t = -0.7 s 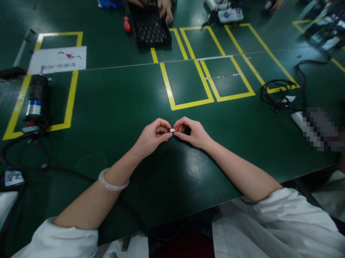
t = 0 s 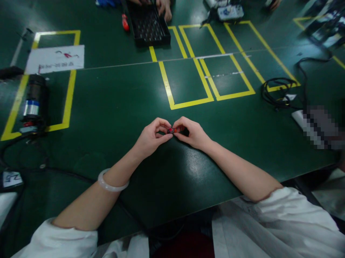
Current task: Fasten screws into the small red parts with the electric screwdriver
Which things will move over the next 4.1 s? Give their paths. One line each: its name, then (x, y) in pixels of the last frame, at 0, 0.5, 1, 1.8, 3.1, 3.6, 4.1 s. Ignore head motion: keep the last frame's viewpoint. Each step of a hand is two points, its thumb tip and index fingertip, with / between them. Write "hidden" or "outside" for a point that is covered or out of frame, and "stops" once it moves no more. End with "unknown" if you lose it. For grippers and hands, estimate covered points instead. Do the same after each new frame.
black and blue corded electric screwdriver: (33, 102) (33, 102) (33, 102) (33, 102) hidden (50, 100) (136, 96)
left hand: (174, 136)/(169, 128) (173, 134)/(170, 128) (174, 134)/(170, 129) (171, 128)/(170, 130) unknown

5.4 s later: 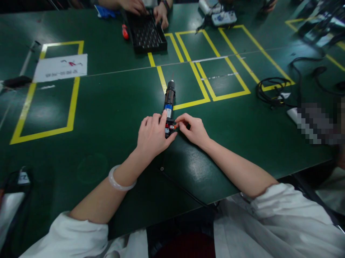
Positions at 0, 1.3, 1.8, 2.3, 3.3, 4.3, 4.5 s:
black and blue corded electric screwdriver: (169, 107) (77, 104) (63, 105) (44, 107) stops
small red part with metal end: (173, 127) (74, 121) (60, 121) (44, 120) (172, 129) (171, 127) (171, 126)
left hand: (175, 132)/(166, 112) (86, 122)/(68, 112) unknown
right hand: (180, 124)/(176, 124) (178, 125)/(174, 127) (178, 126)/(174, 127) (178, 126)/(174, 127) (172, 134)/(172, 129) (173, 129)/(174, 128) (173, 129)/(174, 127)

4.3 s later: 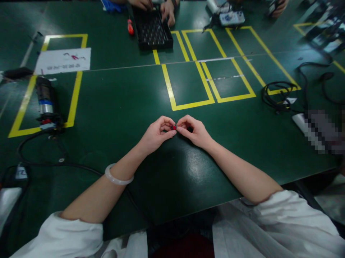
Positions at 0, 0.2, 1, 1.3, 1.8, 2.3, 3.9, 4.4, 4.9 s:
black and blue corded electric screwdriver: (46, 102) (46, 102) (46, 102) (46, 102) (46, 102) (46, 102) (46, 102) (60, 101) (80, 100)

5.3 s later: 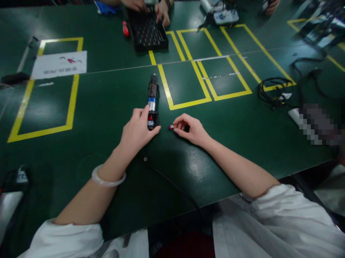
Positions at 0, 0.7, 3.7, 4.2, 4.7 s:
black and blue corded electric screwdriver: (153, 100) (170, 107) (43, 101) stops
small red part with metal end: (172, 127) (172, 127) hidden (167, 136) (168, 134)
left hand: (158, 127)/(150, 107) (173, 136)/(166, 113) unknown
right hand: (175, 130)/(174, 126) (176, 131)/(176, 129) (176, 128)/(175, 129) (170, 141)/(168, 136) (171, 138)/(169, 134)

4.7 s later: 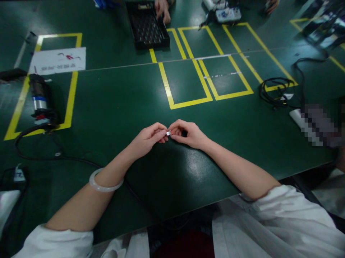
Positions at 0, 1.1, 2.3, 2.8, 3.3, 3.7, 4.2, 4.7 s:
black and blue corded electric screwdriver: (39, 98) (39, 98) (39, 98) (39, 98) (41, 100) (97, 97) (161, 108) (165, 109)
left hand: (168, 132)/(168, 134) (171, 139)/(166, 134) (167, 134)/(165, 132) (68, 110)/(39, 102) (73, 120)/(43, 110) (119, 119)/(98, 104) (165, 136)/(159, 116) (166, 137)/(161, 116)

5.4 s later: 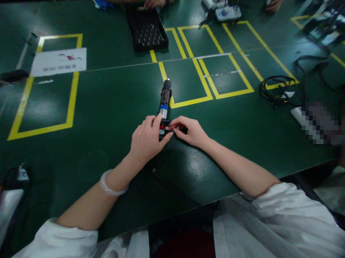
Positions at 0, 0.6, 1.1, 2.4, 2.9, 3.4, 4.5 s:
black and blue corded electric screwdriver: (164, 108) (165, 107) (140, 101) (42, 98) stops
small red part with metal end: (168, 128) (165, 127) (140, 120) hidden (162, 128) (170, 132) (170, 131)
left hand: (170, 133)/(161, 116) (166, 130)/(159, 112) (145, 121)/(133, 106) unknown

